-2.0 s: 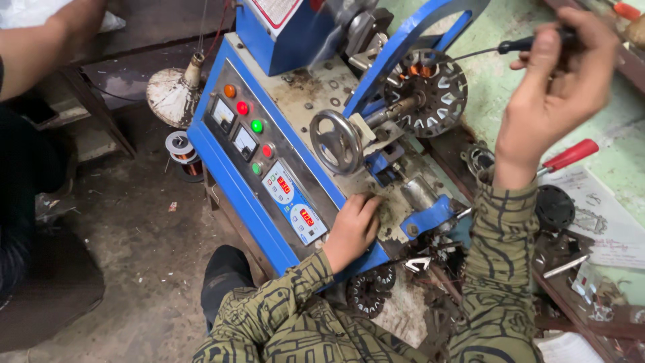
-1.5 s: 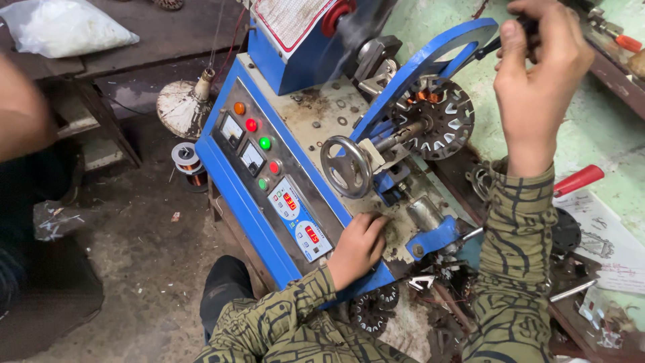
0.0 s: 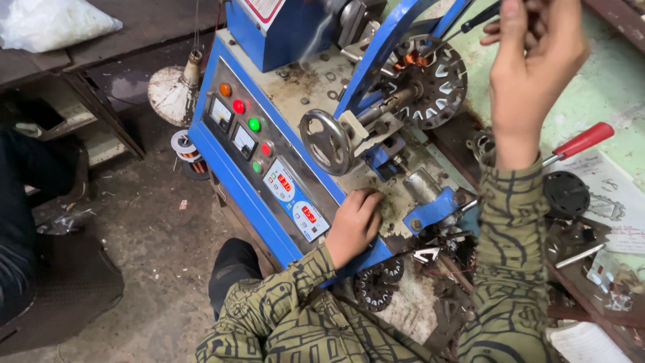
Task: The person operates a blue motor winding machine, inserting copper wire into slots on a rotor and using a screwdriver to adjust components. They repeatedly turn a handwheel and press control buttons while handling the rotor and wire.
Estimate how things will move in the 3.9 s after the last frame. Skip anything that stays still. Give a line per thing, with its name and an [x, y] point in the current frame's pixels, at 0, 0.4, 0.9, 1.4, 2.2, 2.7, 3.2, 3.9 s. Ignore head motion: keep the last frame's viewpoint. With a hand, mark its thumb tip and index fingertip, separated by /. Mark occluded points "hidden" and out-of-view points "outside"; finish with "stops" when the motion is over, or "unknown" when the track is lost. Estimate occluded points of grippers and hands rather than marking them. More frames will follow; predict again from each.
black-handled screwdriver: [476, 21] outside [479, 137] [437, 229] [399, 221] stops
metal lever with red grip: [549, 161] [549, 161] [549, 161] [549, 161] [549, 161] [538, 167] stops
left hand: [377, 212]/[381, 194] [377, 211]/[381, 194] [377, 211]/[380, 190] [374, 215]/[377, 195] [383, 217]/[382, 209] stops
right hand: [510, 2]/outside outside [503, 133]/[516, 131] [465, 233]/[475, 230] [471, 188]/[472, 193] [590, 113]/[593, 120] [573, 120]/[582, 132] [572, 123]/[579, 133]

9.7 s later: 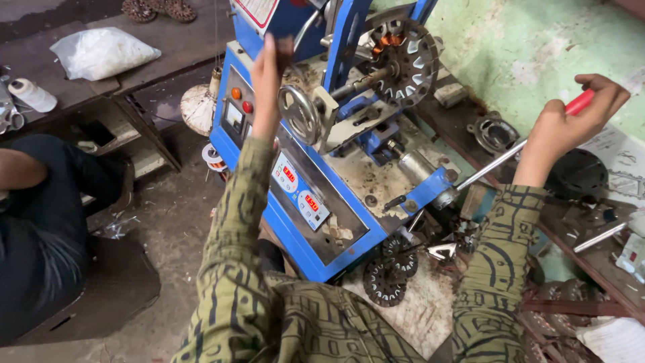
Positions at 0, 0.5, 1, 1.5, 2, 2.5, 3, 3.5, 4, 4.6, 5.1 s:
metal lever with red grip: [520, 146] [524, 145] [450, 232] [453, 221] [485, 180] [527, 153] [530, 134] stops
slotted rotor with copper coils: [401, 65] [401, 65] [410, 70] [412, 72] [411, 69] [407, 64] [403, 63] [393, 65] [401, 67] [391, 63] [380, 72]
curved metal winding arm: [305, 28] [316, 48] [316, 48] [316, 48] [316, 48] [316, 48] [316, 48] hidden hidden hidden hidden
left hand: [274, 31]/[293, 37] [366, 100]/[388, 100] [363, 64]/[391, 52] [363, 67]/[377, 52] [378, 86]/[378, 78] [377, 81]/[381, 73] [381, 82]/[380, 71] [295, 176]/[293, 164] [281, 194]/[279, 173] [304, 190]/[312, 168] [367, 194]/[375, 172]
right hand: [559, 114]/[576, 93] [566, 113]/[587, 83] [458, 227]/[438, 247] [462, 225]/[443, 239] [553, 145]/[558, 131] [573, 110]/[591, 88] [491, 51]/[498, 37] [403, 47]/[399, 39] [409, 62]/[403, 56] [410, 47]/[401, 39] [414, 57]/[409, 45]

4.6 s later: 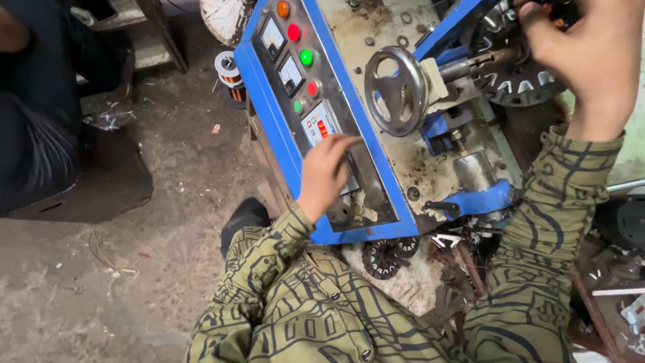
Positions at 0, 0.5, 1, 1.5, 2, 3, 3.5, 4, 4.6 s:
slotted rotor with copper coils: [524, 52] [500, 65] [514, 59] [521, 60] [531, 49] [525, 51] [521, 52] [520, 54] [523, 58]
left hand: [340, 160]/[357, 139] [409, 185]/[429, 168] [411, 194]/[428, 176] [416, 196]/[423, 181] [415, 192]/[423, 180] [416, 206]/[430, 196] stops
right hand: [541, 28]/[535, 13] [541, 43]/[543, 25] [543, 35]/[539, 20] [544, 29]/[547, 7] [525, 19]/[529, 4] [522, 22]/outside [515, 22]/outside [512, 24]/[531, 1] [514, 24]/[525, 5]

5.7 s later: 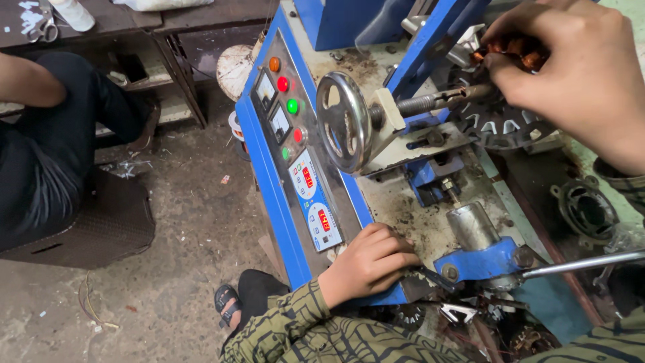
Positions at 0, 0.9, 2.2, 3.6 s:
right hand: [499, 58]/[499, 39] [504, 58]/[511, 41] [510, 42]/[503, 40] [511, 19]/[496, 38]

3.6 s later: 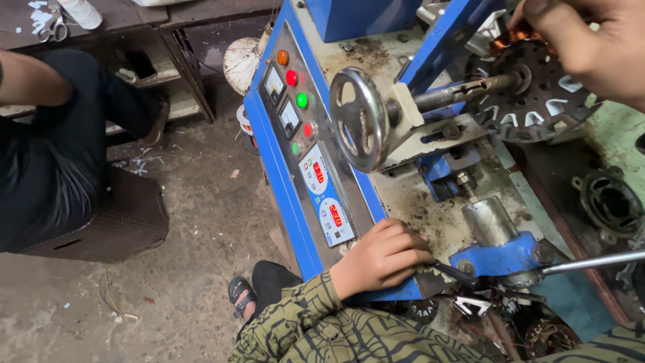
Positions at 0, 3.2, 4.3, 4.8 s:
right hand: [535, 4]/[517, 25] outside/[537, 24] unknown

